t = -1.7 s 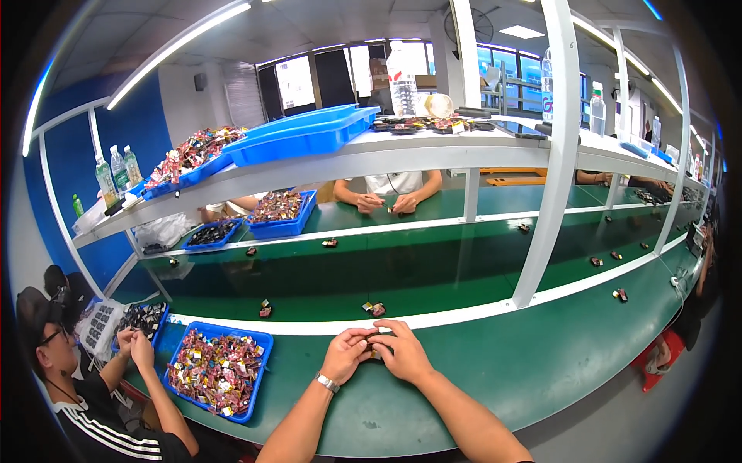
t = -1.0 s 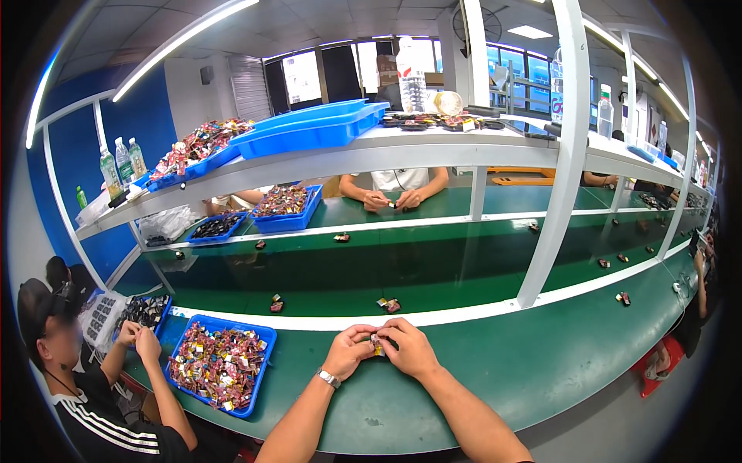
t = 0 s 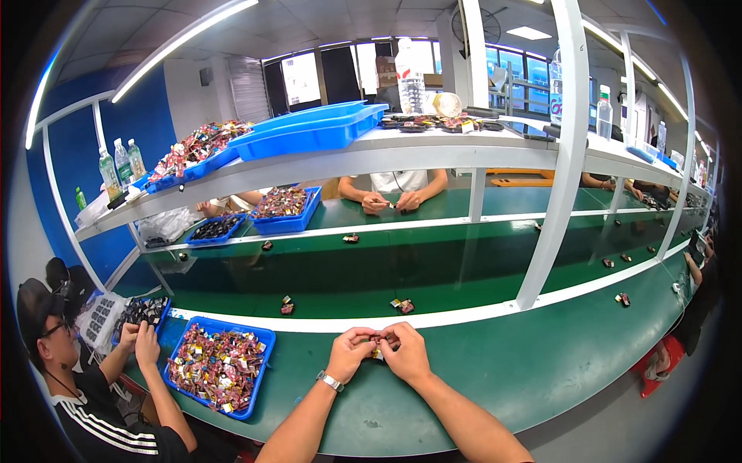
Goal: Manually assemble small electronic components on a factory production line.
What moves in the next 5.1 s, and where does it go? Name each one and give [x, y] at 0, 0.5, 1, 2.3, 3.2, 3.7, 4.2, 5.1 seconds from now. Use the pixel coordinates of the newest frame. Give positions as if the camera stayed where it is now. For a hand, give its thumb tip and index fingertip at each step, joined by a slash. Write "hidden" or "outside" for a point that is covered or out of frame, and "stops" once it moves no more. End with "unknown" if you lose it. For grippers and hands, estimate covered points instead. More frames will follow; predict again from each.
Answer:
small black module with red circuit board and battery: [378, 346] [381, 343] [379, 340] [459, 300] stops
small black module with red circuit board and battery: [403, 306] [403, 306] [403, 306] [429, 303] [351, 353] [357, 360] [373, 343] [361, 344]
left hand: [374, 342]/[375, 333] [373, 343]/[375, 332] [366, 343]/[371, 335] [371, 338]/[376, 333] [381, 340]/[387, 342] [377, 340]/[385, 326] [381, 346]/[387, 331] [382, 350]/[390, 339]
right hand: [383, 340]/[385, 335] [381, 338]/[384, 333] [375, 343]/[378, 337] [441, 303]/[451, 293] [397, 359]/[393, 329] [389, 344]/[390, 335] [391, 346]/[390, 340] [393, 350]/[394, 345]

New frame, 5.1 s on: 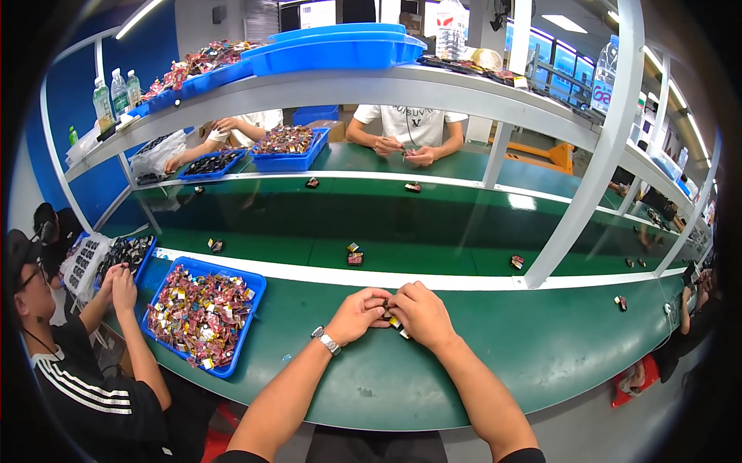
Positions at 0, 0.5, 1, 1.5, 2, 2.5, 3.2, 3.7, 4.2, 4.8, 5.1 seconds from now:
small black module with red circuit board and battery: [387, 308] [390, 306] [398, 306] [413, 311] [413, 308] [410, 307] [403, 303] [394, 300] stops

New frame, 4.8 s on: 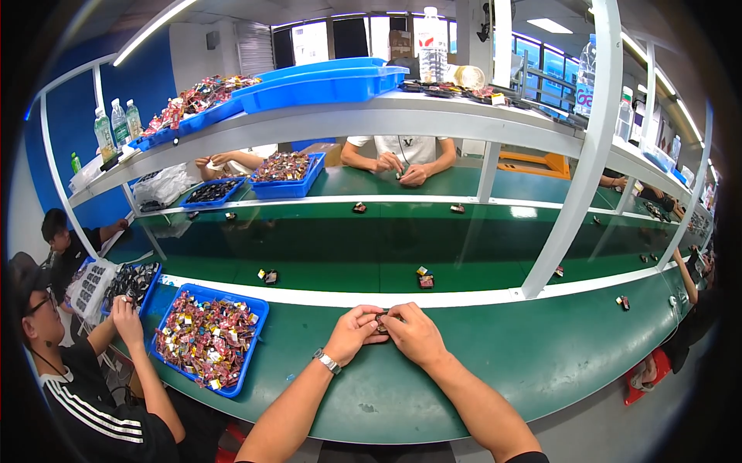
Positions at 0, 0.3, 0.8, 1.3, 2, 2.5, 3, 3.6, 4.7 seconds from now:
small black module with red circuit board and battery: [381, 323] [382, 323] [382, 323] [385, 320] [492, 284] stops
small black module with red circuit board and battery: [425, 279] [425, 279] [425, 279] [425, 279] [448, 280] [365, 350] [373, 335] [374, 330] [384, 333]
left hand: [377, 321]/[381, 312] [377, 322]/[381, 313] [375, 322]/[381, 313] [375, 320]/[379, 308] [377, 317]/[383, 312] [367, 309]/[384, 317] [378, 324]/[387, 311] stops
right hand: [389, 327]/[386, 321] [390, 326]/[387, 319] [389, 326]/[384, 320] [384, 329]/[384, 316] [446, 284]/[468, 270] [393, 337]/[393, 301] [398, 334]/[389, 321] [391, 337]/[390, 331] [386, 334]/[385, 328]

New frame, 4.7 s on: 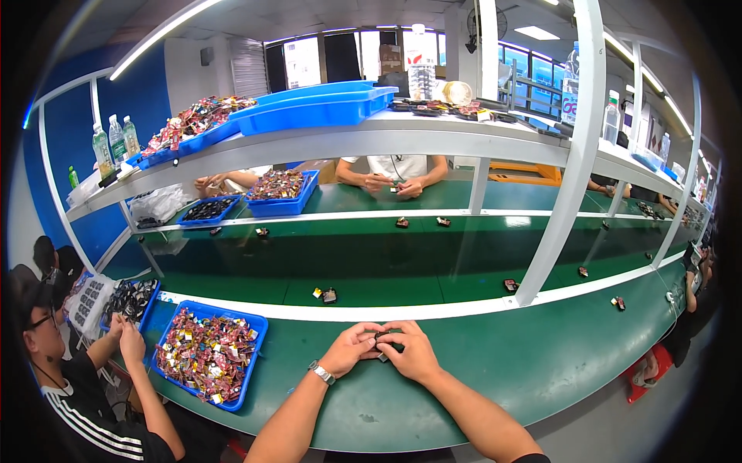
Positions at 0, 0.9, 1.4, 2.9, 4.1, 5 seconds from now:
small black module with red circuit board and battery: [379, 343] [378, 340] [379, 341] [376, 340] [383, 342] [440, 297]
left hand: [373, 340]/[381, 330] [370, 337]/[373, 329] [373, 338]/[376, 329] [374, 335]/[379, 327] [377, 337]/[379, 331] [364, 328]/[363, 317]
right hand: [382, 347]/[381, 341] [381, 346]/[376, 336] [380, 345]/[375, 335] [382, 341]/[383, 336] [385, 335]/[386, 327] [441, 292]/[444, 290]

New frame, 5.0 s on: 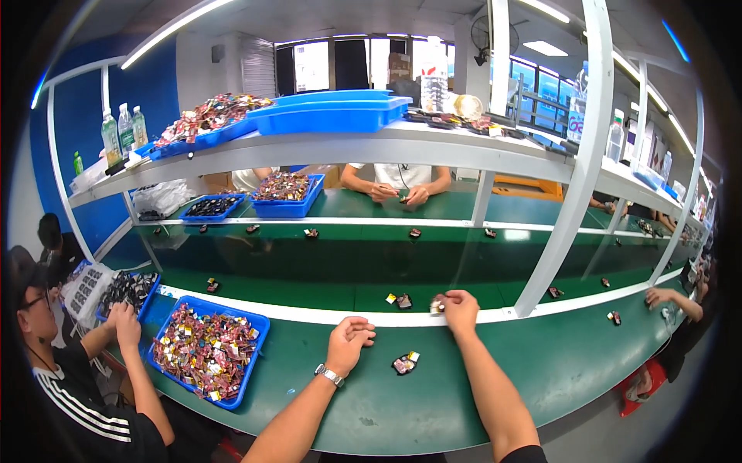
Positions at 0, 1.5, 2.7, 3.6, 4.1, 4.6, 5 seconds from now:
small black module with red circuit board and battery: [439, 304] [511, 293] stops
small black module with yellow-tipped battery: [402, 301] [385, 345] [387, 345] [388, 346] [391, 346] [390, 343] [388, 340]
left hand: [363, 332]/[362, 322] [376, 348]/[384, 336] [377, 349]/[386, 338] [375, 345]/[381, 336] stops
right hand: [439, 300]/[442, 298] [387, 356]/[384, 348] [386, 354]/[385, 349] [384, 353]/[380, 344] [382, 353]/[378, 345] [385, 351]/[381, 342] [385, 349]/[384, 343]

